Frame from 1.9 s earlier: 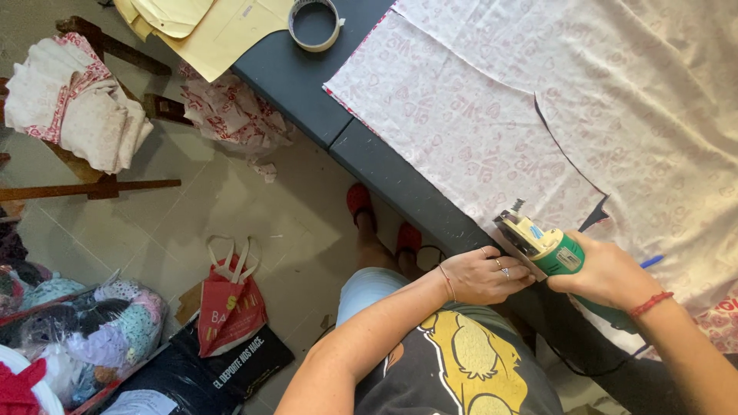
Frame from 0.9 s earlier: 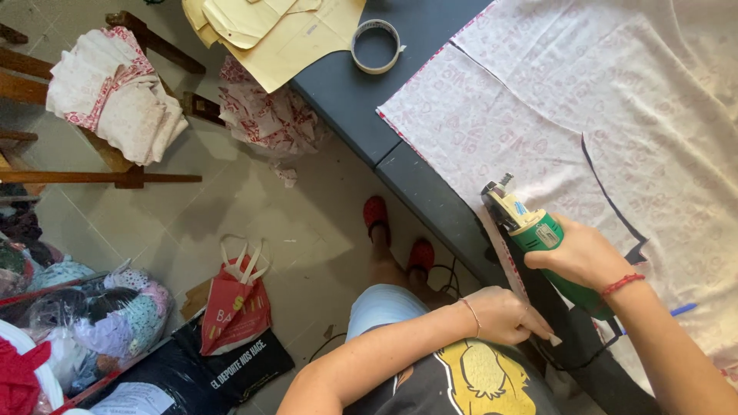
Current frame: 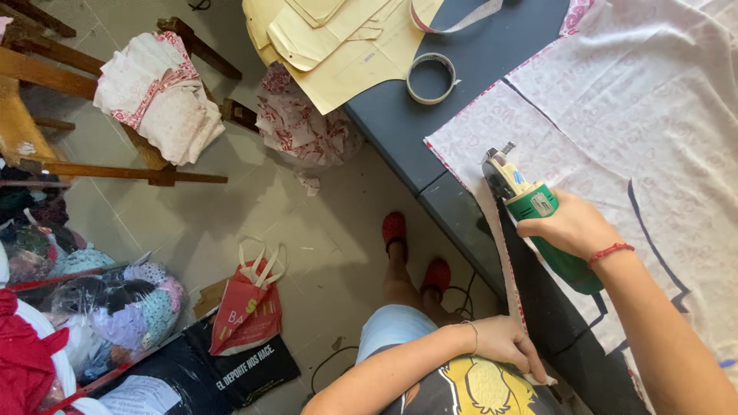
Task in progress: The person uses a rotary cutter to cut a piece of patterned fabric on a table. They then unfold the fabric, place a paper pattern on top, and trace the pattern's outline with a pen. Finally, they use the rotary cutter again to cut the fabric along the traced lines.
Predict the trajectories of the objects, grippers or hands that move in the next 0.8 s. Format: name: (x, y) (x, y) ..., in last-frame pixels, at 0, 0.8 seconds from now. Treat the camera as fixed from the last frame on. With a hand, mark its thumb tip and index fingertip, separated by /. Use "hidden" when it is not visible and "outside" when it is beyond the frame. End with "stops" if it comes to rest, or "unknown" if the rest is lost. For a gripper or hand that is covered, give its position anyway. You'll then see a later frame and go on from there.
green electric rotary cutter: (530, 203) (496, 152)
narrow fabric edge strip: (505, 265) (492, 235)
right hand: (522, 229)/(534, 221) (485, 180)/(504, 176)

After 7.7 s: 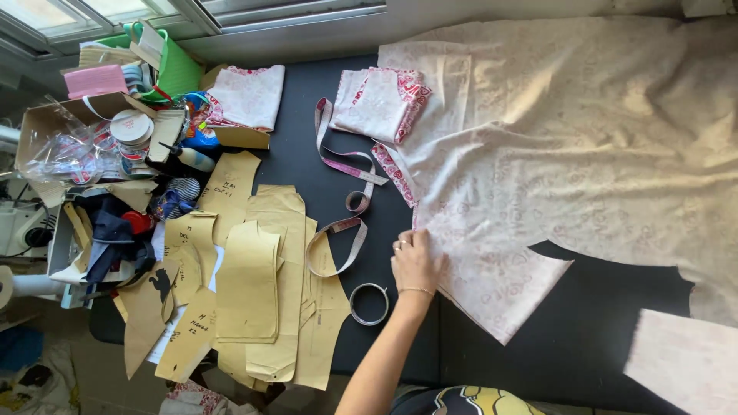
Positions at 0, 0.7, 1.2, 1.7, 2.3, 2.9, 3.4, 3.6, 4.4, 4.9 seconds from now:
cut piece of pink patterned fabric: (496, 282) (501, 287) (538, 303) hidden hidden (515, 300) (485, 283) (446, 296) outside outside
cut piece of pink patterned fabric: hidden hidden hidden (598, 332) (550, 320) (514, 296) (487, 282) (452, 291) outside outside
left hand: (444, 256)/(425, 237) (450, 240)/(441, 238) (609, 314)/(625, 366) (449, 255)/(445, 239) (428, 249)/(422, 233) (430, 272)/(414, 284) (435, 355)/(432, 337) (406, 396)/(409, 382) outside outside

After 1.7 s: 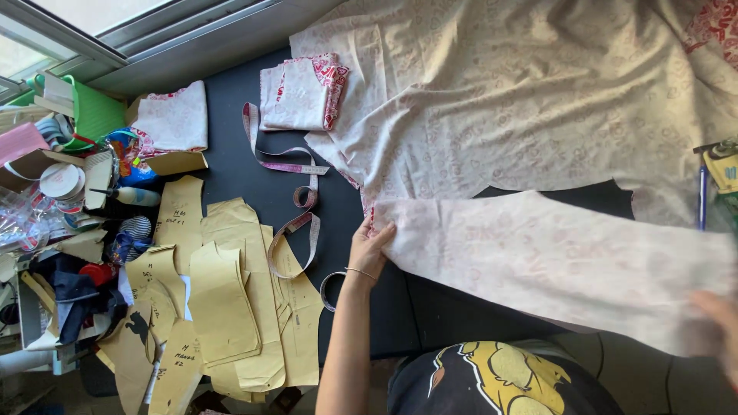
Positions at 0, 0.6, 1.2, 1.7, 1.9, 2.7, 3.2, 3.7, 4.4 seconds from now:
cut piece of pink patterned fabric: hidden hidden (463, 250) (441, 242) (391, 263) outside outside outside outside
cut piece of pink patterned fabric: (548, 259) (506, 260) (464, 247) (444, 240) (398, 256) outside outside outside outside
left hand: (395, 224)/(389, 209) (378, 223)/(370, 209) (383, 245)/(371, 259) (398, 321)/(393, 305) (363, 365)/(362, 351) outside outside outside outside
right hand: (666, 294)/(668, 273) (616, 307)/(649, 292) (524, 253)/(526, 237) (476, 258)/(492, 267) (432, 265)/(444, 253) outside outside outside outside

